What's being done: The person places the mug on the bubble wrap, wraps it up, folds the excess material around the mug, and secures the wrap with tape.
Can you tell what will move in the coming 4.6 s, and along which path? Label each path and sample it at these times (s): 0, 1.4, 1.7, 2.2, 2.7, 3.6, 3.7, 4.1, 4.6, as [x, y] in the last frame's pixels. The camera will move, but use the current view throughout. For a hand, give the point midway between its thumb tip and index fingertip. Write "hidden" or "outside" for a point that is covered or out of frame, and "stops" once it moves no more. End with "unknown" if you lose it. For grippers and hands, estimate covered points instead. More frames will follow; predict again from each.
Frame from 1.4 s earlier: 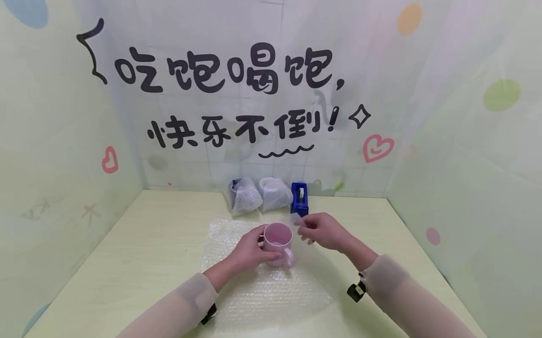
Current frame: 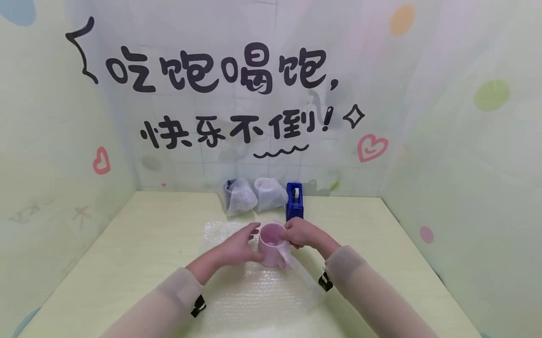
bubble wrap sheet: [261, 274] [269, 278] [270, 278] [272, 277] [275, 278] [278, 277] [276, 278] [281, 269] [267, 259]
left hand: [254, 238] [259, 235] [254, 243] [254, 245] [256, 245] [256, 252] stops
right hand: [277, 239] [276, 239] [275, 240] [278, 237] [272, 233] [272, 241] [274, 264] [275, 322] [262, 254]

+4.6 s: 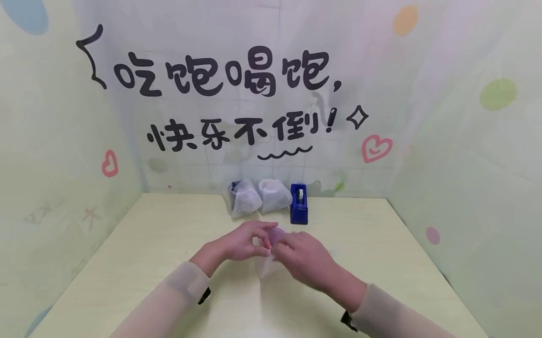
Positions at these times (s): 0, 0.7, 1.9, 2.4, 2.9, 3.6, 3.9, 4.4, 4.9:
bubble wrap sheet: [271, 260] [273, 255] [273, 255] [274, 254] [285, 261] [277, 265] [276, 263] [275, 263] [273, 256]
left hand: [260, 252] [257, 248] [260, 257] [262, 255] [260, 248] [267, 242] stops
right hand: [266, 254] [266, 229] [266, 252] [261, 251] [277, 244] [274, 254] [272, 261] [273, 295] [272, 265]

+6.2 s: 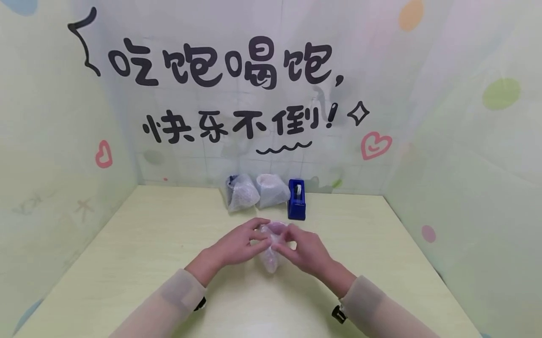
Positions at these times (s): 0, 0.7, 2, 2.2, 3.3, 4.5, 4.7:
right hand: [271, 243] [268, 246] [271, 239] [285, 209] [293, 199] [288, 211] [289, 215]

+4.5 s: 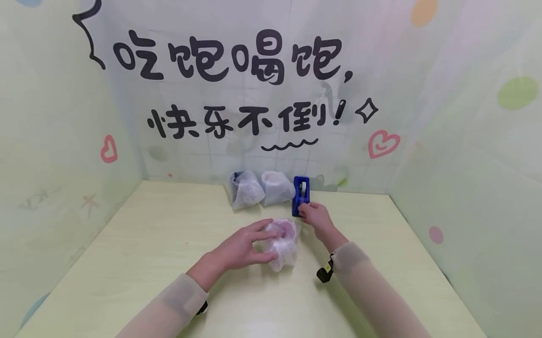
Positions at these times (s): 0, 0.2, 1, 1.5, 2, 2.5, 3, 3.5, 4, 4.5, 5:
strip of clear tape: [302, 200] [303, 203] [305, 221] [304, 223] [305, 207] [303, 211] [311, 211] [294, 216] [282, 221] [283, 219] [283, 228]
right hand: [293, 209] [294, 213] [298, 241] [301, 238] [296, 211] [297, 216] [305, 205] [290, 210] [275, 209] [278, 207] [279, 220]

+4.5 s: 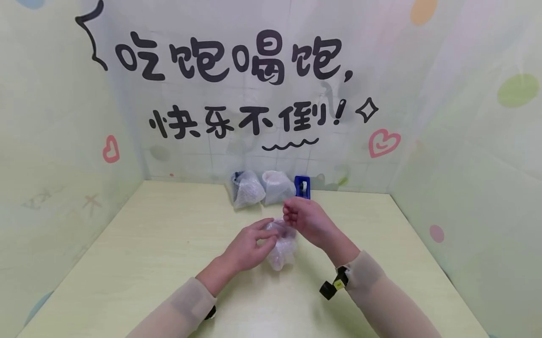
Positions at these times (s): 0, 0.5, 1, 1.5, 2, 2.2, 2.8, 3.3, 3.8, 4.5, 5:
strip of clear tape: [284, 218] [283, 227] [284, 228] [283, 223] [283, 223] [282, 224] [282, 229] [283, 231] hidden hidden hidden
left hand: [270, 235] [269, 236] [276, 241] [276, 243] [277, 241] [277, 242] [276, 243] [277, 242] [280, 243] [275, 233] [265, 214]
right hand: [278, 206] [279, 219] [276, 211] [274, 205] [274, 208] [273, 211] [272, 219] [271, 221] [270, 221] [276, 214] [275, 266]

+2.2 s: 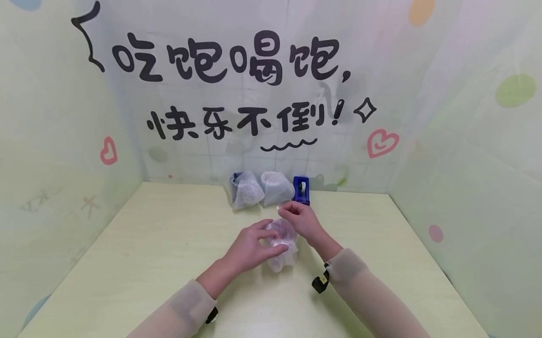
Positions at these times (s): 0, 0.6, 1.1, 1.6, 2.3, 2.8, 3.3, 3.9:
pink mug: [282, 240] [282, 241] [284, 240] [285, 241] [283, 240] [280, 239] [273, 235] [264, 211]
bubble wrap sheet: [282, 250] [282, 250] [284, 249] [285, 250] [282, 249] [278, 244] [275, 241] [266, 216]
left hand: [276, 243] [275, 244] [276, 243] [278, 244] [274, 233] [264, 214] [256, 236] [251, 212]
right hand: [271, 212] [271, 220] [270, 222] [269, 222] [275, 215] [274, 267] [288, 245] [278, 214]

